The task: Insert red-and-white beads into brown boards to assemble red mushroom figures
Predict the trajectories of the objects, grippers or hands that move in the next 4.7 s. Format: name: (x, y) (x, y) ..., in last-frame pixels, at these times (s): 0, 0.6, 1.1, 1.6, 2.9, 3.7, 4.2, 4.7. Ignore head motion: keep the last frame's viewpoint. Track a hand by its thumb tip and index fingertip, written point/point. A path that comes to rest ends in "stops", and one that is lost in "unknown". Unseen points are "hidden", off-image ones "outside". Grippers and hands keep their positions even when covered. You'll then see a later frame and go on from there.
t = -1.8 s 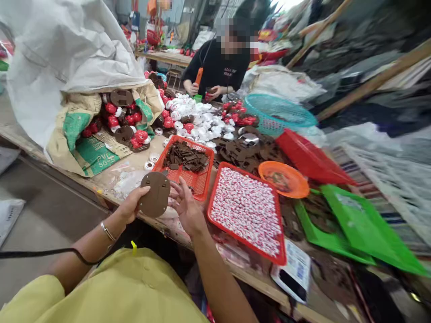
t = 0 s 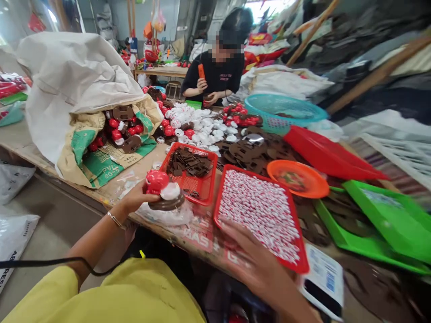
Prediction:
red mushroom figure with brown base: (164, 190) (150, 202) (151, 206) (156, 205) (159, 207) (165, 210) (158, 205) (163, 208)
left hand: (157, 197)/(160, 183) (140, 186)/(154, 189) (141, 190)/(151, 196) (134, 187)/(153, 191) (155, 196)/(161, 198) (165, 200)/(165, 202) (152, 193)/(158, 198) (157, 197)/(160, 200)
right hand: (207, 245)/(205, 221) (157, 224)/(163, 203) (152, 223)/(160, 206) (162, 223)/(164, 208) (223, 197)/(219, 196) (188, 195)/(178, 180) (234, 214)/(230, 212) (196, 211)/(194, 206)

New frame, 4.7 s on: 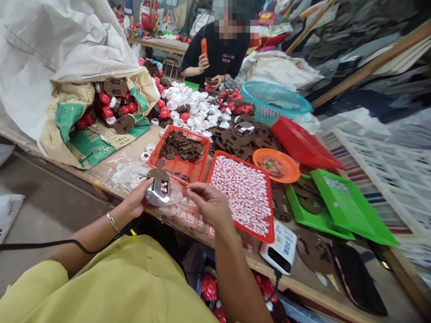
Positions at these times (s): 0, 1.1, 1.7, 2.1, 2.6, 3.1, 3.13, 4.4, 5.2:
red mushroom figure with brown base: (158, 188) (141, 182) (136, 179) (138, 181) (143, 176) (144, 175) (144, 176) (148, 183) (145, 195)
small brown cover piece: hidden hidden (172, 157) (146, 172) (150, 172) (151, 175) (152, 175) (156, 185) hidden
left hand: (153, 178)/(155, 181) (133, 172)/(143, 175) (130, 172)/(135, 173) (133, 172)/(137, 174) (134, 167)/(138, 171) (135, 166)/(140, 170) (135, 167)/(141, 172) (144, 174)/(148, 176) (139, 184)/(143, 182)
right hand: (191, 192)/(189, 187) (186, 163)/(181, 161) (169, 156)/(169, 152) (146, 176)/(146, 170) (149, 175)/(157, 172) (155, 183)/(152, 176) (156, 183)/(153, 177) (161, 190)/(156, 183) (195, 178)/(191, 171)

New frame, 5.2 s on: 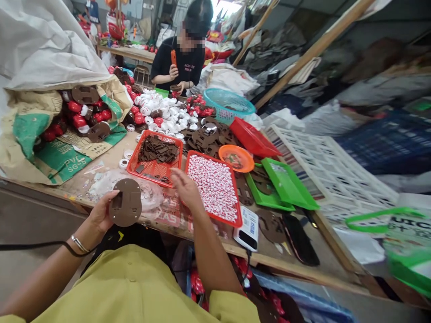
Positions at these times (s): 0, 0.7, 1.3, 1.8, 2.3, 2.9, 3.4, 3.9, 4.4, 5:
red mushroom figure with brown base: (125, 202) (125, 198) (133, 201) (129, 192) (129, 192) (99, 185) (86, 186) (100, 198) (108, 197) (110, 193)
left hand: (119, 191)/(122, 188) (121, 185)/(124, 184) (130, 187)/(132, 187) (128, 179)/(129, 180) (124, 180)/(126, 181) (91, 174)/(97, 173) (81, 177)/(86, 173) (95, 188)/(98, 186) (98, 186)/(103, 186) (103, 187)/(109, 188)
right hand: (172, 178)/(168, 172) (205, 180)/(205, 175) (198, 180)/(201, 173) (134, 183)/(129, 178) (181, 177)/(177, 172) (124, 139)/(119, 140) (143, 162)/(139, 165) (132, 194)/(129, 189) (129, 189)/(126, 187) (106, 201)/(99, 203)

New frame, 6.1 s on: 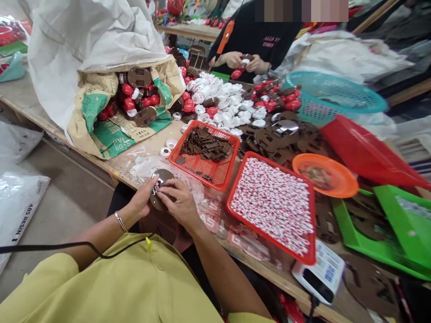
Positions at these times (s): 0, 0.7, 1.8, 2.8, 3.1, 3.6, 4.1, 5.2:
red mushroom figure with brown base: (162, 188) (161, 185) (161, 185) (158, 181) (163, 181) (165, 180) (162, 179) (205, 205)
small brown cover piece: hidden hidden hidden (186, 167) (169, 181) (161, 183) hidden hidden
left hand: (158, 176)/(160, 178) (158, 176)/(159, 178) (157, 174)/(159, 176) (149, 166)/(156, 167) (153, 168)/(160, 167) (155, 171)/(159, 169) (152, 168)/(158, 169) (175, 185)/(183, 178)
right hand: (159, 191)/(156, 191) (160, 192)/(156, 193) (158, 199)/(153, 192) (188, 166)/(189, 159) (172, 186)/(170, 177) (162, 189)/(160, 185) (157, 189)/(154, 183) (219, 206)/(211, 195)

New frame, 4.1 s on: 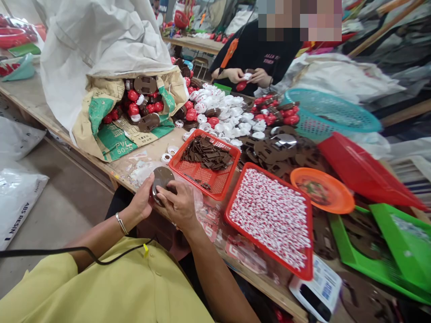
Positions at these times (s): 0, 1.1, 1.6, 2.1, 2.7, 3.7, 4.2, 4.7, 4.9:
red mushroom figure with brown base: (163, 184) (204, 213) hidden hidden hidden hidden hidden hidden hidden
red mushroom figure with brown base: (149, 122) (149, 122) (152, 121) (148, 129) (160, 185) (186, 198) (185, 196) (179, 193) (174, 194)
left hand: (154, 173)/(159, 173) (177, 191)/(184, 184) (154, 121)/(146, 114) (151, 124)/(149, 122) (152, 177)/(161, 176) (185, 189)/(182, 186) (182, 188)/(182, 183) (175, 183)/(178, 182) (174, 182)/(178, 180)
right hand: (158, 194)/(155, 188) (218, 215)/(211, 203) unknown

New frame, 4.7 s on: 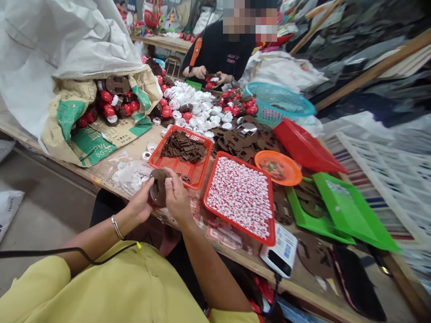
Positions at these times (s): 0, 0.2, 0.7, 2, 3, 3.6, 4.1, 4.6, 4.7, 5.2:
red mushroom figure with brown base: (159, 188) (154, 189) (151, 183) (161, 191) (145, 178) (142, 176) (138, 176) (128, 170) (129, 171) (141, 181)
left hand: (154, 178)/(157, 177) (153, 178)/(157, 175) (145, 173)/(148, 174) (157, 179)/(158, 181) (139, 171)/(139, 170) (137, 170)/(140, 170) (131, 166)/(137, 168) (121, 163)/(124, 161) (122, 163)/(126, 162) (139, 172)/(143, 176)
right hand: (166, 178)/(162, 169) (151, 181)/(148, 170) (230, 196)/(230, 192) (169, 190)/(169, 190) (194, 166)/(187, 163) (179, 154)/(177, 151) (188, 163)/(186, 159) (154, 184)/(151, 184) (155, 184)/(151, 182) (151, 187)/(147, 185)

